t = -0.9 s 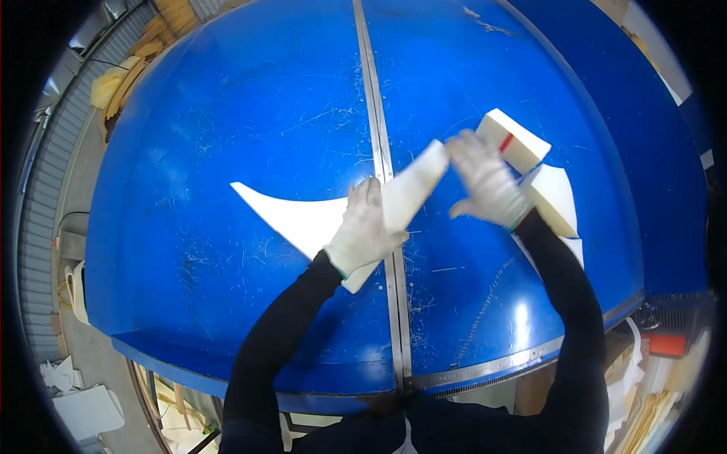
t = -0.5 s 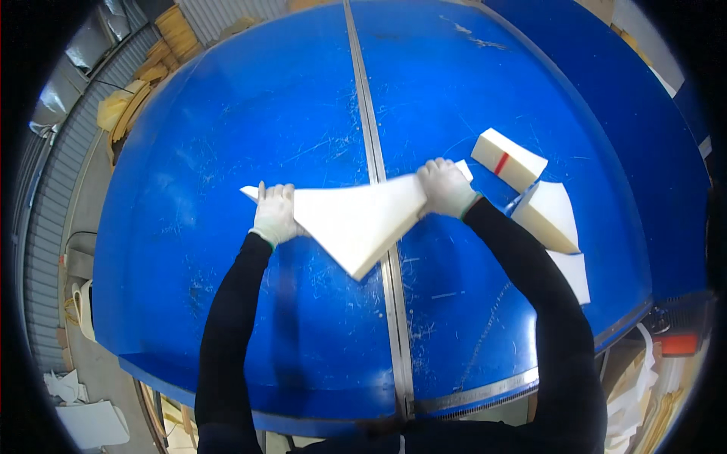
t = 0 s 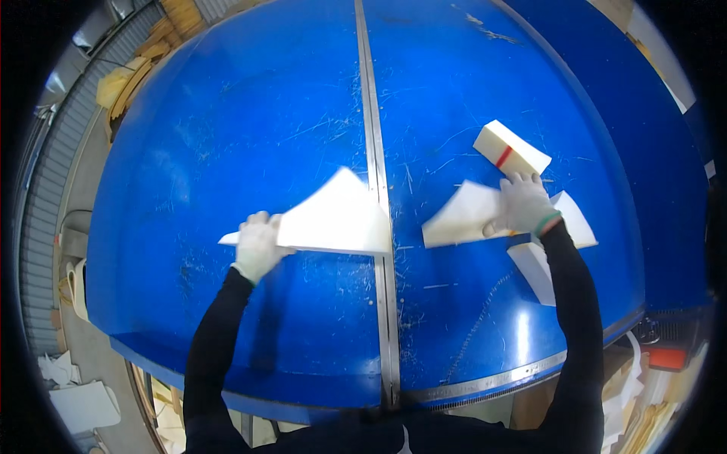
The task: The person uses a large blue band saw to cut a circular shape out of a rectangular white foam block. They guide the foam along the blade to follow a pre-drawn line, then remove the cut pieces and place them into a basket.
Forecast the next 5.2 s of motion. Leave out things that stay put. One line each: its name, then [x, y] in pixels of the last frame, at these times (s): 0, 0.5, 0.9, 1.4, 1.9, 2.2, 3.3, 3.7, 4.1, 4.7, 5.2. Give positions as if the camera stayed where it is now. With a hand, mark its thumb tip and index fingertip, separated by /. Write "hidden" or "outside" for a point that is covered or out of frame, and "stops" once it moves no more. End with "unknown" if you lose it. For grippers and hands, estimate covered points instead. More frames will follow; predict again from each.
long tapered white foam piece: [298, 227] [330, 165] [219, 238] [208, 410] [208, 389] [195, 399] [515, 268] [526, 273] [570, 389] outside outside
chunky white foam block: [363, 221] [401, 165] [453, 130] [512, 259] [559, 411] [544, 411] [562, 281] [562, 338] [556, 439] outside outside
curved foam wedge with orange stripe: [471, 216] [468, 261] [468, 261] [468, 261] [468, 261] [468, 261] [468, 261] [563, 258] [597, 380] outside hidden
plain white foam wedge: [534, 270] [534, 270] [534, 270] [534, 270] [534, 270] [534, 270] [572, 287] [583, 291] [597, 403] hidden hidden
left hand: [291, 245]/[279, 221] [323, 179]/[304, 157] [205, 269]/[196, 253] [187, 402]/[171, 389] [181, 376]/[174, 372] [203, 388]/[194, 379] [504, 279]/[494, 259] [513, 306]/[513, 285] [543, 408]/[551, 382] outside unknown
right hand: [479, 217]/[501, 182] [406, 149]/[423, 146] [466, 120]/[465, 123] [475, 306]/[470, 291] [535, 424]/[536, 402] [544, 431]/[552, 408] [572, 282]/[555, 274] [570, 356]/[563, 335] outside/[560, 430] outside outside

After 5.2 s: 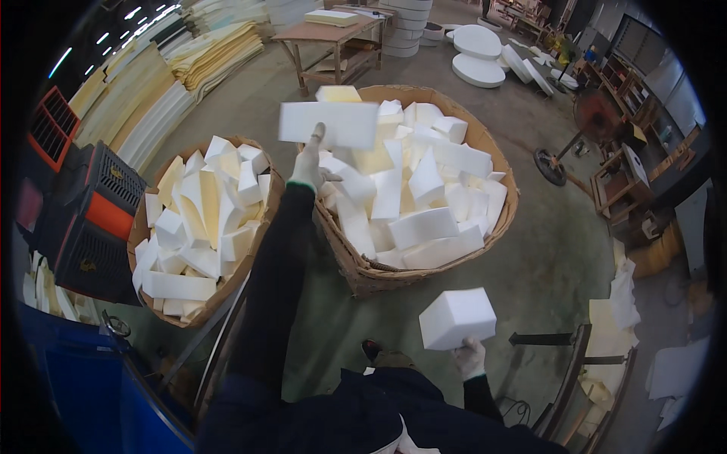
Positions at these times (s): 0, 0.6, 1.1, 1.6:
long tapered white foam piece: [329, 125] [316, 132] hidden hidden
chunky white foam block: [457, 318] [439, 190] hidden hidden
curved foam wedge with orange stripe: [340, 96] [356, 136] hidden hidden
left hand: [312, 134]/[319, 146] [292, 374]/[287, 370] outside outside
right hand: [467, 338]/[463, 332] [465, 212]/[456, 202] [319, 275]/[317, 280] [304, 401]/[307, 393]

